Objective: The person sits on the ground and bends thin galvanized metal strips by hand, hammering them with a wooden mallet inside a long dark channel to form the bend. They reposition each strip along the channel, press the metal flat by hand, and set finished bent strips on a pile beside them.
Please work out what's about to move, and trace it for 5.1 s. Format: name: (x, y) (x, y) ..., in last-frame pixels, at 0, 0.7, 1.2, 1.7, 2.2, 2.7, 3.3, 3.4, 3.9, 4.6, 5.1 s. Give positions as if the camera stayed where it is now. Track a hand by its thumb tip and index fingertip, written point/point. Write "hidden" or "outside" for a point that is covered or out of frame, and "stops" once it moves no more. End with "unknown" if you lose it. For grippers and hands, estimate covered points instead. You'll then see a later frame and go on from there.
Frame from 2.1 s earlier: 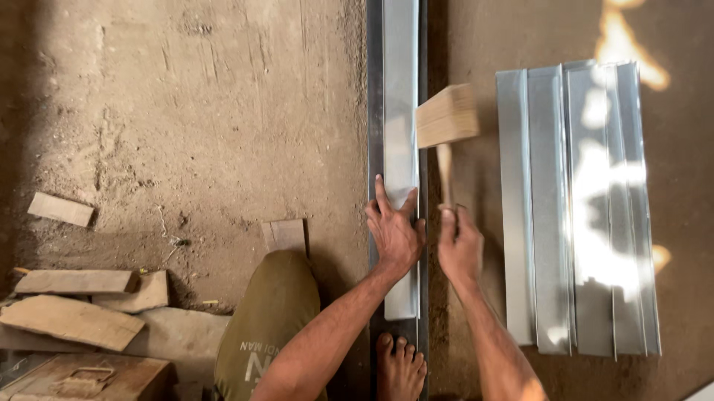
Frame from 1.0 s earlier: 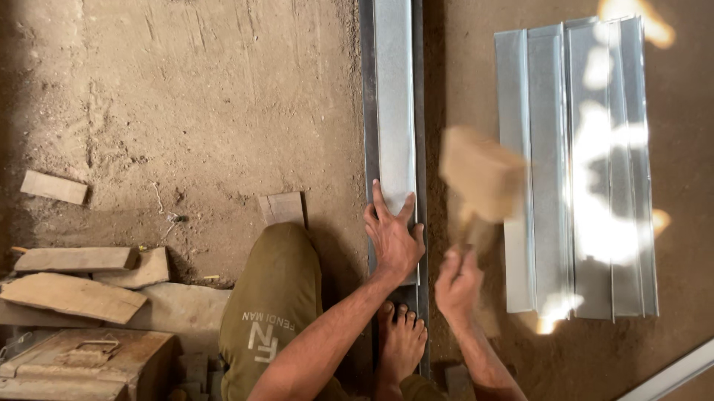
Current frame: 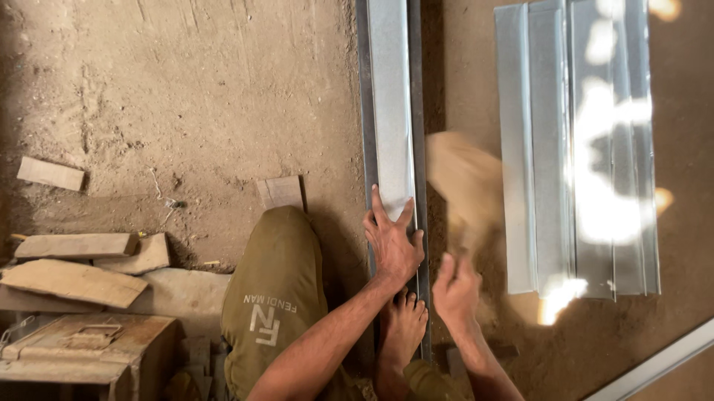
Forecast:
wooden mallet: (465, 189) (483, 186) (489, 195) (475, 161) (468, 210) (463, 199) (471, 227) (436, 204) (449, 272) (478, 266) (466, 268)
galvanized metal strip: (390, 87) (391, 96) (390, 99) (389, 94) (389, 103) (388, 110) (388, 124) (389, 119) (388, 132) (386, 146) (389, 149)
left hand: (416, 236)/(411, 204) (417, 255)/(411, 221) (417, 259)/(412, 225) (417, 264)/(410, 235) (419, 274)/(411, 244) (411, 268)/(409, 249) (389, 262)/(391, 241) (388, 261)/(391, 241) (385, 260)/(387, 239) (377, 251)/(381, 227) (377, 249)/(380, 222)
right hand: (455, 249)/(466, 238) (452, 253)/(452, 254) (454, 270)/(448, 274) (451, 241)/(443, 250) (449, 291)/(446, 295) (448, 282)/(449, 287) (449, 290)/(450, 295) (446, 287)/(449, 295) (452, 333)/(453, 333) (452, 324)/(453, 327) (450, 342)/(447, 341)

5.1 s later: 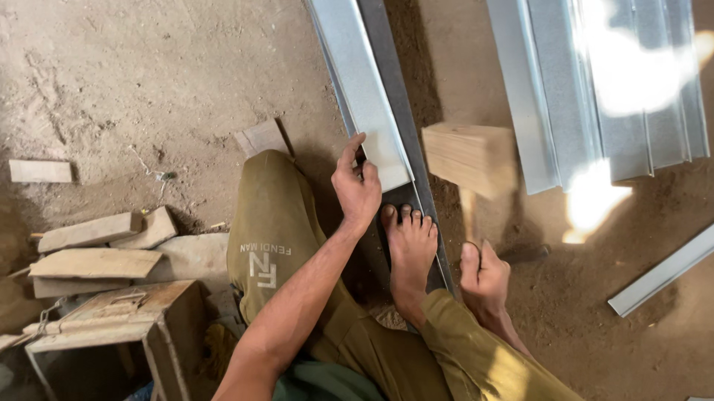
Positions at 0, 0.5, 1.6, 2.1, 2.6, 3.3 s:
wooden mallet: (469, 167) (446, 130) (487, 106) outside outside outside
galvanized metal strip: (350, 47) (345, 39) outside outside outside outside
left hand: (365, 165)/(362, 136) (353, 132)/(347, 106) outside outside outside outside
right hand: (462, 247)/(461, 247) (455, 215)/(462, 225) (458, 146)/(454, 166) outside outside outside

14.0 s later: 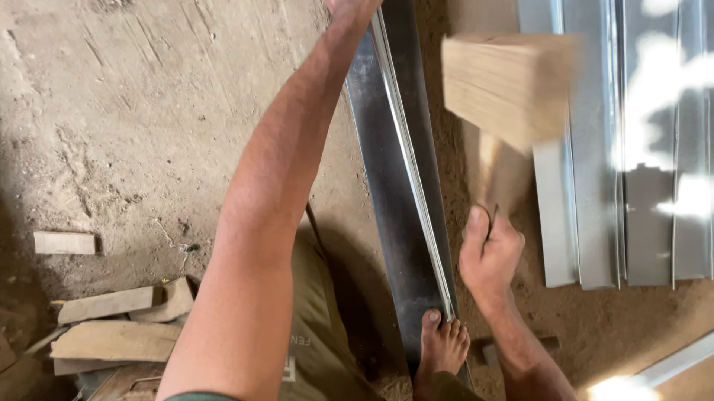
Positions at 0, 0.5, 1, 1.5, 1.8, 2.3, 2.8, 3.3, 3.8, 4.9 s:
wooden mallet: (504, 100) (450, 31) (434, 26) outside outside outside outside outside outside outside
galvanized metal strip: hidden hidden (393, 103) (391, 87) (394, 91) (394, 87) (395, 95) (402, 97) (401, 87) (403, 85)
right hand: (466, 200)/(464, 217) (454, 152)/(453, 172) (439, 142)/(445, 169) (428, 73)/(431, 93) (419, 38)/(424, 72) outside/(423, 12) (468, 26)/(451, 54) (499, 112)/(482, 123) outside (537, 89)/(508, 132)

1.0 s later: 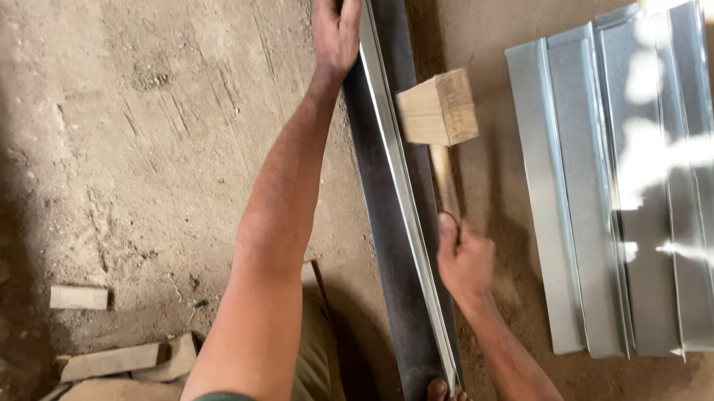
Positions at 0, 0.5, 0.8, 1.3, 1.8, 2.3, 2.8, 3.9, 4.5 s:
wooden mallet: (438, 118) (429, 62) (415, 17) outside outside (502, 83) outside (659, 50) (661, 262)
galvanized metal strip: (400, 178) (400, 167) (402, 171) (403, 167) (403, 173) (409, 171) (408, 165) (410, 159) (414, 174)
left hand: outside outside outside outside outside (395, 60)/outside (392, 62)/outside (392, 56)/outside (394, 86)/(385, 41)
right hand: (445, 220)/(450, 244) (434, 164)/(436, 177) (425, 131)/(430, 158) (428, 86)/(429, 114) (470, 124)/(455, 143) (500, 192)/(484, 200) (499, 50)/(476, 93) (535, 193)/(509, 223) (529, 308)/(505, 303)

